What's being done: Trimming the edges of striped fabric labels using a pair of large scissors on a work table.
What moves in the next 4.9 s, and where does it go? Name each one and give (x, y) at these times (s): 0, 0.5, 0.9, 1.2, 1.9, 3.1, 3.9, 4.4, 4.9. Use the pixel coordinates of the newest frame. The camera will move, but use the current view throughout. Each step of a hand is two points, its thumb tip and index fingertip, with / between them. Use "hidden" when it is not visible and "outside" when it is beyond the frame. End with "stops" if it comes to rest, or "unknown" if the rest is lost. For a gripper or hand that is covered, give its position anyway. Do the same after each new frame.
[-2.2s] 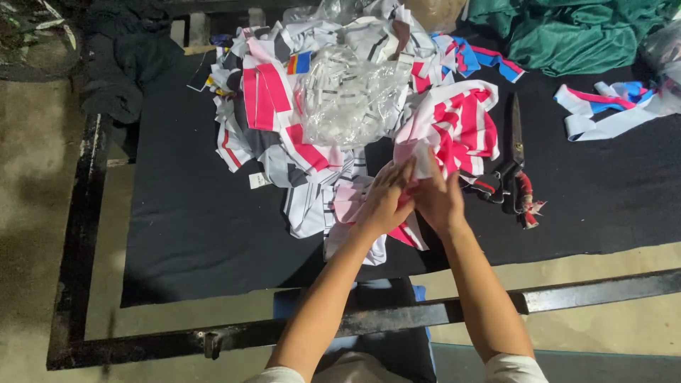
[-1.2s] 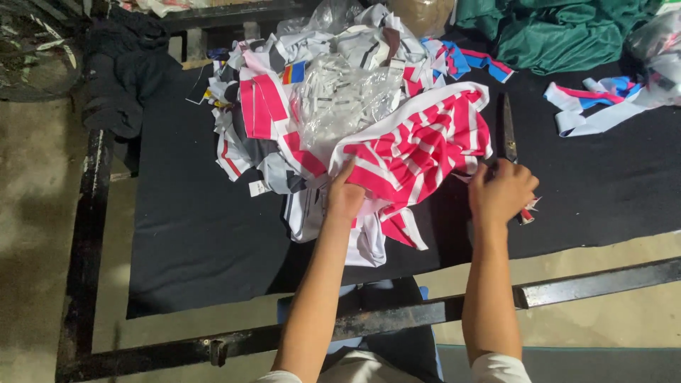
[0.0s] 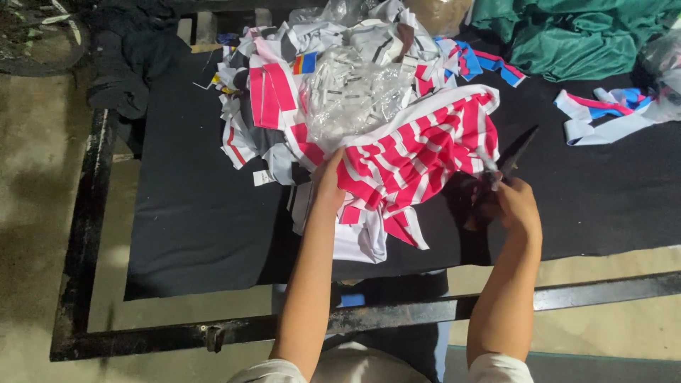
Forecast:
pink and white striped fabric sheet: (422, 149) (414, 148) (411, 152) (406, 155) (410, 144) (416, 149) stops
large scissors: (500, 176) (475, 160) (436, 165) (419, 166) (403, 229) (398, 233) (388, 220) (374, 210) (372, 215)
left hand: (340, 147)/(338, 152) (330, 137)/(328, 144) (327, 135)/(331, 149) (325, 140)/(325, 140) (328, 137)/(336, 135) (341, 144)/(349, 134) (352, 149)/(356, 148) (329, 143)/(331, 139) (337, 142)/(344, 150)
right hand: (488, 181)/(494, 185) (472, 167)/(474, 168) (435, 214)/(434, 194) (422, 216)/(413, 191) (427, 285)/(400, 262) (415, 286)/(396, 251) (396, 271)/(388, 266) (377, 258)/(372, 255) (372, 263)/(371, 258)

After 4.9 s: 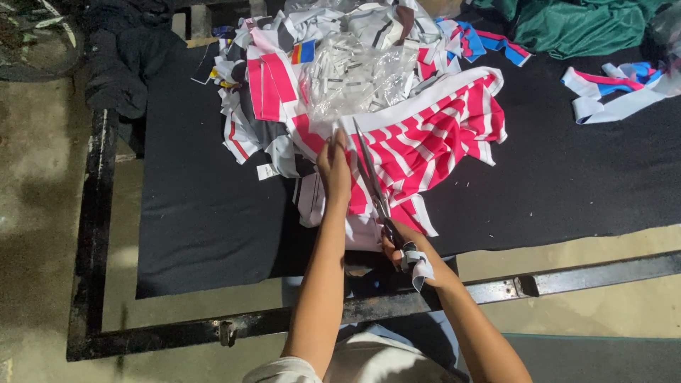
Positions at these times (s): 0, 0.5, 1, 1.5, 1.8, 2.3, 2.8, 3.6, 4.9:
large scissors: (382, 209) (384, 202) (391, 197) (392, 195) (390, 197) (389, 197) (389, 198) (389, 198) (389, 205)
left hand: (341, 135)/(349, 143) (347, 138)/(349, 134) (354, 144)/(361, 147) (355, 146)/(362, 150) (354, 142)/(363, 146) (354, 142)/(362, 146) (354, 144)/(362, 152) (352, 142)/(361, 149) (355, 146)/(365, 146)
right hand: (384, 258)/(381, 252) (391, 251)/(390, 247) (393, 246)/(392, 241) (391, 241)/(393, 237) (393, 244)/(392, 243) (390, 240)/(389, 242) (389, 234)/(392, 240) (385, 234)/(391, 244) (383, 240)/(388, 244)

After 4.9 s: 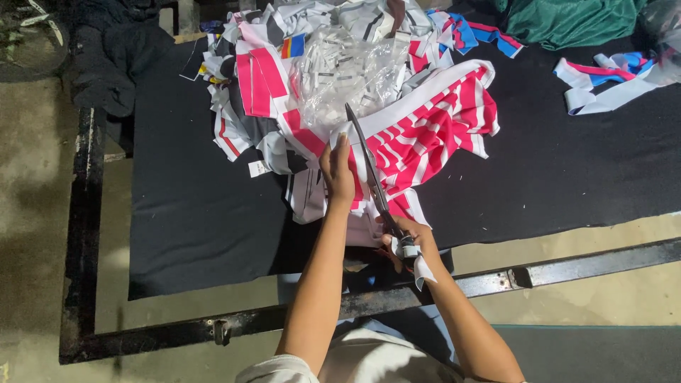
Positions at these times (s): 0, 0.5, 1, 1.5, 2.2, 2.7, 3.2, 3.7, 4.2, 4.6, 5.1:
large scissors: (381, 200) (381, 192) (382, 178) (442, 131) (458, 123) stops
pink and white fabric strip: hidden hidden (356, 169) (354, 174) (393, 159) (436, 160) (398, 149) (401, 150) outside (439, 7) (428, 54)
left hand: (345, 141)/(355, 140) (349, 144)/(358, 144) (350, 147)/(358, 155) (343, 143)/(347, 139) (404, 160)/(404, 147) (412, 182)/(410, 193) (409, 158)/(413, 166) (411, 178)/(400, 151) (367, 136)/(366, 132) (361, 133)/(362, 129) (390, 172)/(370, 140)
right hand: (376, 235)/(381, 239) (382, 236)/(381, 236) (369, 228)/(379, 224) (441, 171)/(454, 140) (389, 176)/(386, 174) (487, 136)/(487, 145) (398, 158)/(407, 137) (427, 141)/(427, 141) outside outside (450, 126)/(471, 117)

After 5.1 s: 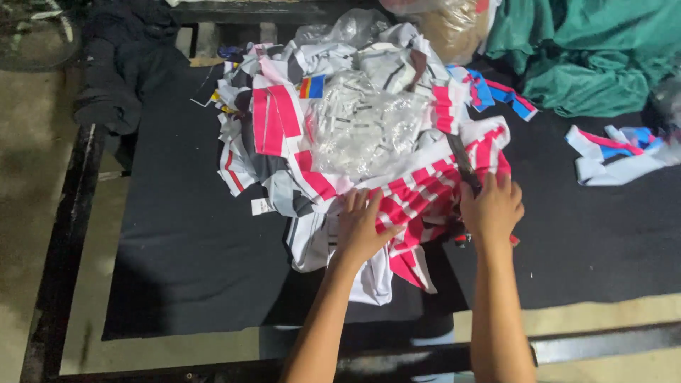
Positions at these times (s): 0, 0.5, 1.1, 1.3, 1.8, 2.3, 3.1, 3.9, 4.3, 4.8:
pink and white striped fabric sheet: (434, 183) (438, 192) (428, 195) (431, 202) (435, 195) (450, 187) (448, 195) (452, 208) (430, 231) (445, 223)
large scissors: (468, 176) (468, 176) (468, 176) (468, 176) (468, 176) (468, 176) (472, 191) (530, 196) (519, 205) (533, 254)
left hand: (398, 229)/(381, 195) (382, 199)/(377, 197) (363, 203)/(364, 199) (369, 198)/(369, 196) (382, 204)/(377, 197) (404, 228)/(413, 230) (391, 213)/(398, 209) (385, 215)/(393, 202) (332, 203)/(342, 187) (424, 264)/(430, 266)
right hand: (462, 187)/(484, 180) (457, 203)/(484, 195) (452, 206)/(485, 196) (451, 209)/(483, 199) (447, 213)/(474, 217) (430, 218)/(439, 189) (462, 222)/(482, 207) (520, 219)/(523, 217) (506, 229)/(521, 222) (411, 251)/(413, 229)

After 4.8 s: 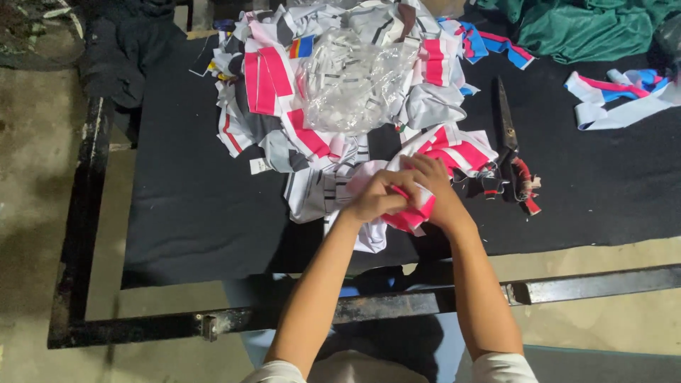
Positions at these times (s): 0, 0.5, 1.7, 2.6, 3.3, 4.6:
pink and white striped fabric sheet: (431, 165) (421, 176) (457, 135) (419, 137) (418, 125) (391, 119)
left hand: (409, 201)/(414, 201) (366, 209)/(356, 229) (254, 69)/(294, 71) (336, 148)/(328, 130) (343, 151)/(328, 131) (320, 135)/(317, 130)
right hand: (401, 197)/(402, 176) (420, 169)/(408, 140) (677, 3)/outside (417, 123)/(429, 98) (400, 160)/(400, 155) (480, 145)/(497, 137)

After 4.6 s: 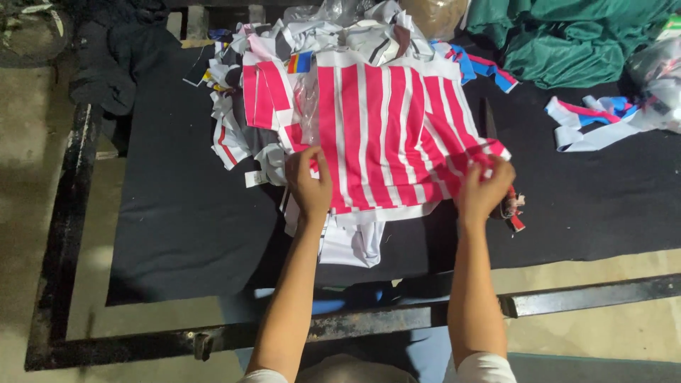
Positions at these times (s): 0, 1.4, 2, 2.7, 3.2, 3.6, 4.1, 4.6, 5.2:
pink and white striped fabric sheet: (392, 138) (375, 84) (378, 115) (376, 118) (374, 118) (372, 117) (371, 122) (377, 108) (371, 106)
left hand: (323, 153)/(321, 148) outside (336, 166)/(305, 148) (324, 153)/(309, 152) (318, 152)/(328, 149) (339, 152)/(352, 154) (341, 169)/(336, 166) (330, 165)/(329, 157) (379, 150)/(359, 170)
right hand: (474, 164)/(491, 157) (491, 0)/outside (414, 178)/(426, 160) (418, 168)/(423, 165) (444, 164)/(449, 154) (439, 168)/(459, 150) (461, 165)/(476, 148) (496, 157)/(492, 160) (474, 79)/(470, 83)

